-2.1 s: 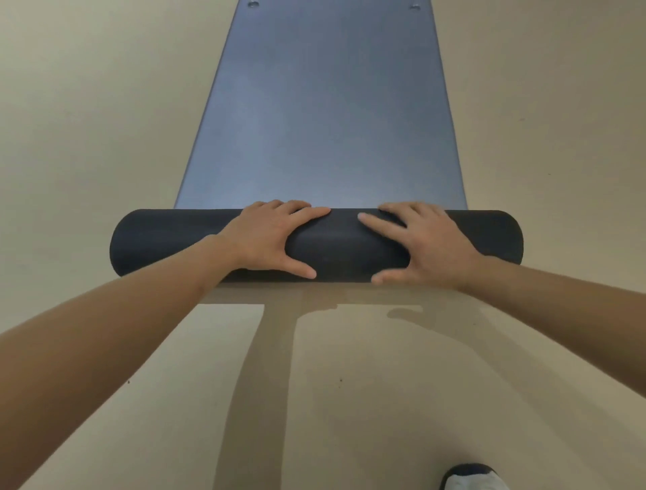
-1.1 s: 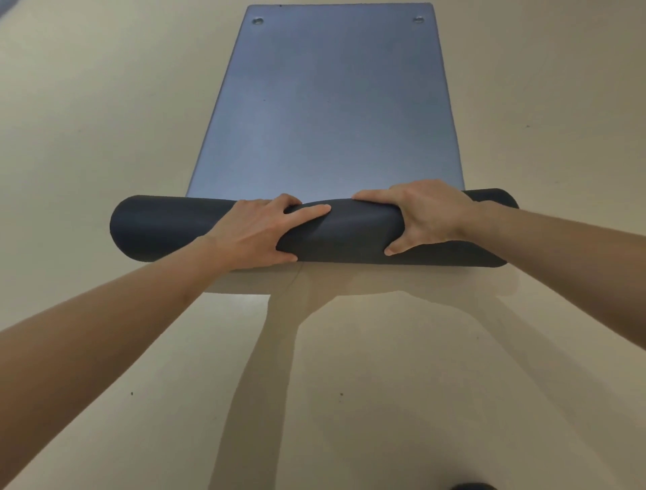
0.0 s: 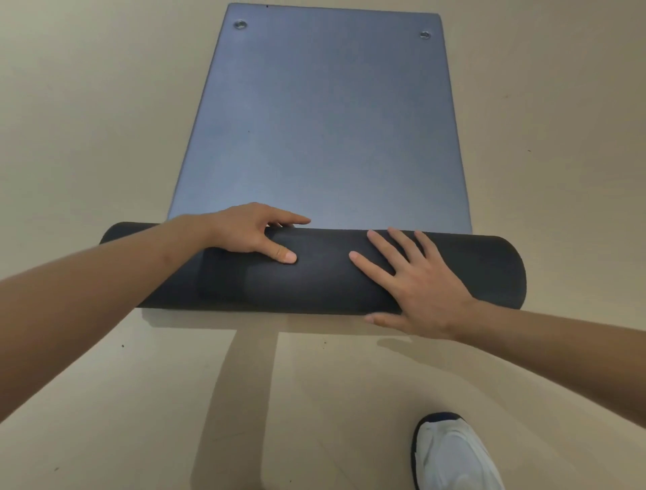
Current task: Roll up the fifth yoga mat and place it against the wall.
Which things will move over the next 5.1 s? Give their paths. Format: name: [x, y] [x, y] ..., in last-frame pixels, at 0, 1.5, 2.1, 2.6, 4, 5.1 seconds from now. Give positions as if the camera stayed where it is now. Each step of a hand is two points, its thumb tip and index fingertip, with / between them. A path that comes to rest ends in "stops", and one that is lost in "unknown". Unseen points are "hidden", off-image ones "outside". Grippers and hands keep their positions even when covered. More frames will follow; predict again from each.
dark blue yoga mat with eyelets: [318, 242] [320, 165] [321, 156] [318, 258] [316, 252] [318, 195]
left hand: [297, 256]/[310, 219] [324, 227]/[330, 156] [311, 198]/[331, 133] [307, 308]/[331, 237] [318, 272]/[322, 224] [323, 224]/[329, 159]
right hand: [365, 314]/[356, 250] [353, 204]/[354, 146] [359, 191]/[349, 135] [378, 295]/[350, 245] [361, 297]/[352, 225] [353, 243]/[355, 169]

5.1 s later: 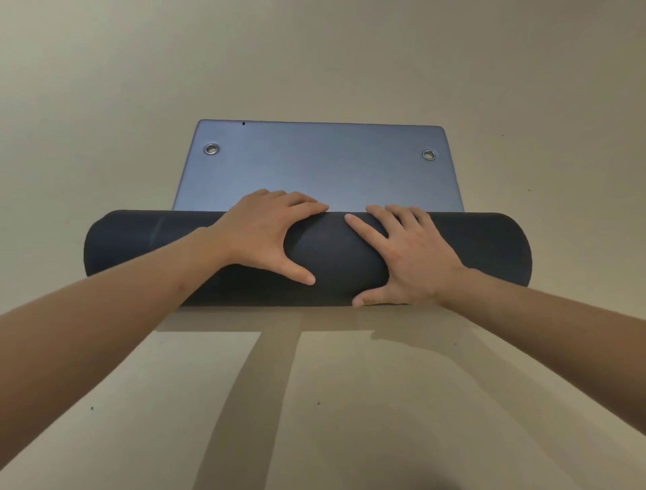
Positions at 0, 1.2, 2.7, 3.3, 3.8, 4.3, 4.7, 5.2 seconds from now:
dark blue yoga mat with eyelets: [313, 245] [318, 227] [289, 337] [288, 292] [291, 252] [283, 228] [283, 214] [275, 195]
left hand: [319, 277]/[325, 205] [314, 252]/[324, 192] [310, 374]/[297, 288] [286, 270]/[281, 234] [293, 308]/[278, 220] [296, 271]/[290, 200] [301, 243]/[293, 180] [306, 211]/[288, 152]
right hand: [351, 298]/[353, 216] [354, 256]/[345, 189] [342, 298]/[335, 262] [340, 307]/[322, 232] [326, 232]/[335, 180] [328, 253]/[322, 185] [422, 195]/[460, 155] [432, 185]/[459, 140]

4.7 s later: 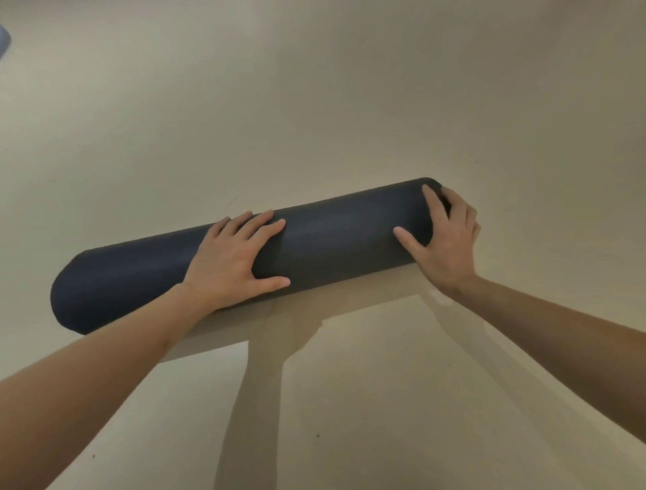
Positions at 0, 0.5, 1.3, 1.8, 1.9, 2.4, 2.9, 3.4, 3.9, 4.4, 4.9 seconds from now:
dark blue yoga mat with eyelets: [273, 253] [265, 235] [217, 239] [218, 220] [202, 210] outside outside hidden hidden hidden hidden
left hand: [290, 279]/[280, 221] [293, 248]/[274, 196] [310, 234]/[297, 197] [314, 283]/[301, 246] [322, 303]/[294, 252] [85, 231]/[66, 145] outside unknown
right hand: [399, 226]/[429, 188] [408, 216]/[428, 174] [360, 289]/[375, 228] [334, 278]/[361, 221] [316, 282]/[346, 219] [44, 196]/[127, 81] [43, 137]/[70, 76] unknown

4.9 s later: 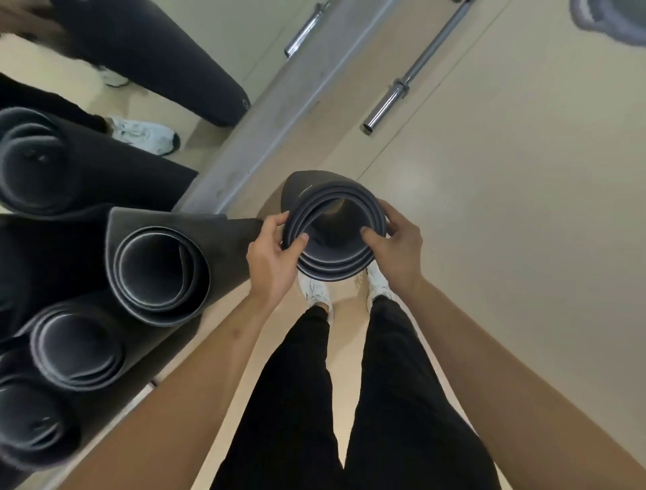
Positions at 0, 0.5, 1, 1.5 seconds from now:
dark blue yoga mat with eyelets: [329, 226] [226, 175] [201, 181] [196, 184]
left hand: [303, 239]/[291, 222] [194, 180]/[178, 167] [172, 183]/[150, 170] [173, 196]/[128, 184]
right hand: [364, 232]/[368, 203] [260, 165]/[255, 139] [223, 167]/[232, 161] [222, 177]/[237, 159]

